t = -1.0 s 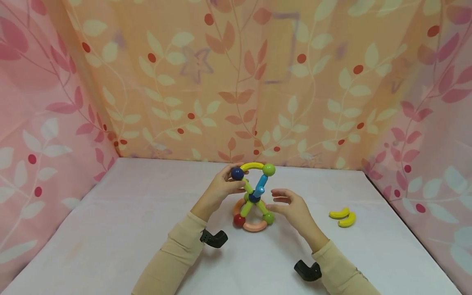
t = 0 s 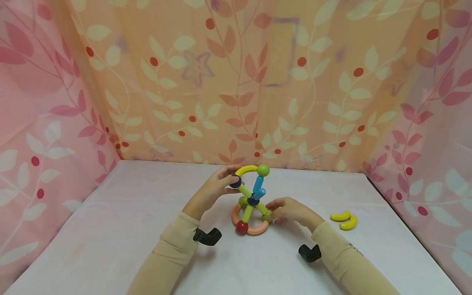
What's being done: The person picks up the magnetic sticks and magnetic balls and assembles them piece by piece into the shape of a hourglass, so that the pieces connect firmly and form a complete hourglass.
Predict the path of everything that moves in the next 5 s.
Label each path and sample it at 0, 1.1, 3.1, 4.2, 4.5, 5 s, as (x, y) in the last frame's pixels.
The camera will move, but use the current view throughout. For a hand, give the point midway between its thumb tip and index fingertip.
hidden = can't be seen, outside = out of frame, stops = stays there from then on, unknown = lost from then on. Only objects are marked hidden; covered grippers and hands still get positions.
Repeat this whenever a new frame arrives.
red magnetic ball: hidden hidden (256, 177) (275, 188) (271, 190) (268, 186)
right hand: (265, 215) (245, 178) (256, 175) (272, 188) (267, 191) (265, 188)

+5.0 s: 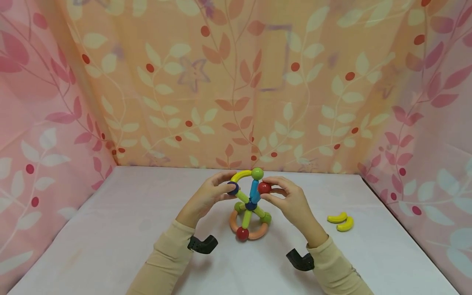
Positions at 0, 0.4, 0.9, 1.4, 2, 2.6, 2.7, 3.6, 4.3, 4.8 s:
curved yellow magnetic stick: (338, 219) (338, 219) (338, 219) (338, 219) (338, 219) (336, 217) (335, 217) (320, 208) (288, 181) (275, 178)
right hand: (261, 190) (260, 191) (260, 191) (298, 193) (328, 212) (336, 216) (335, 217) (321, 212) (288, 180) (276, 175)

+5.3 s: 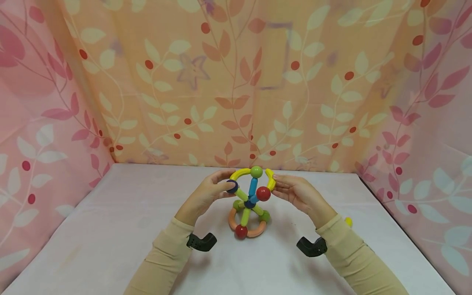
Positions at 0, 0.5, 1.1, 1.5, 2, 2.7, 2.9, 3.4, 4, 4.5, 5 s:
red magnetic ball: (263, 193) (263, 193) (263, 193) (263, 193) (266, 197) (270, 190) (271, 187) (269, 183) stops
curved yellow magnetic stick: (271, 179) (270, 179) (270, 180) (270, 180) (270, 180) (267, 174) (264, 172) (260, 169) stops
curved yellow magnetic stick: (349, 223) (349, 223) (349, 223) (349, 223) (349, 223) (349, 223) (349, 223) (349, 223) (349, 223) (343, 226) (323, 220)
left hand: (235, 177) (235, 178) (235, 178) (235, 178) (237, 171) (237, 173) (237, 174) (235, 168) (239, 164) stops
right hand: (272, 177) (271, 178) (271, 179) (273, 179) (268, 214) (264, 209) (261, 206) (277, 198) (350, 221) (349, 225) unknown

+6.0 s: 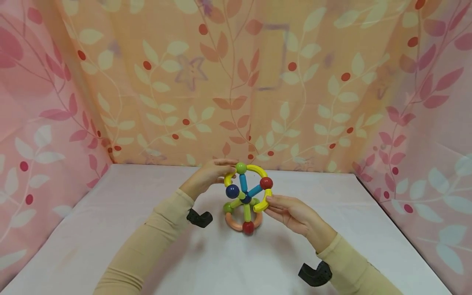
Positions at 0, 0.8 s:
curved yellow magnetic stick: (264, 202) (253, 194)
right hand: (267, 197) (258, 192)

